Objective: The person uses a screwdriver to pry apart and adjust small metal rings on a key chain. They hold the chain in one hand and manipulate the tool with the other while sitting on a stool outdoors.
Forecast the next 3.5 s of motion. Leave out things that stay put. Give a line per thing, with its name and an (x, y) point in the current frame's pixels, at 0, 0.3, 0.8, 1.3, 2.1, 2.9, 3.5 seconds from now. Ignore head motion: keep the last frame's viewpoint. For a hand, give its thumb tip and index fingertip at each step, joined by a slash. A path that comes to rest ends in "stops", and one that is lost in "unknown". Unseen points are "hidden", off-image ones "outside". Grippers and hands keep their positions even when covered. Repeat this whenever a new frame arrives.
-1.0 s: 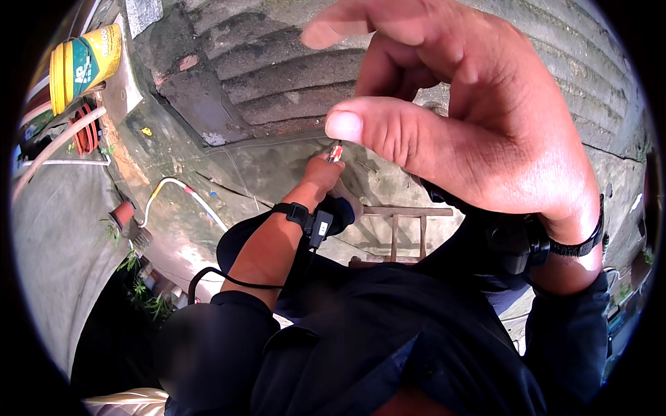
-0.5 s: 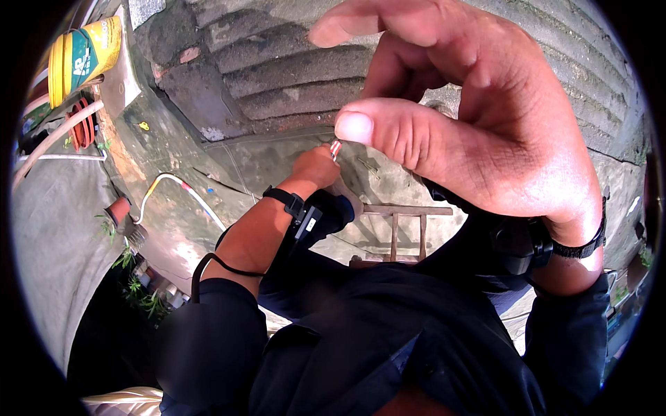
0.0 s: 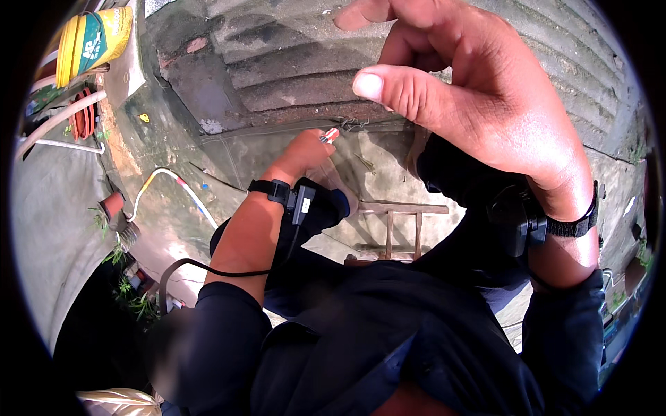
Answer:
red and white flag-pattern screwdriver: (330, 135) (281, 119) (207, 142) (206, 141) (203, 148) (203, 153) (180, 160)
left hand: (328, 148)/(325, 142) (287, 139)/(284, 125) (215, 159)/(218, 146) (208, 158)/(213, 151) (205, 164)/(209, 154) (204, 170)/(206, 160) (181, 169)/(194, 165)

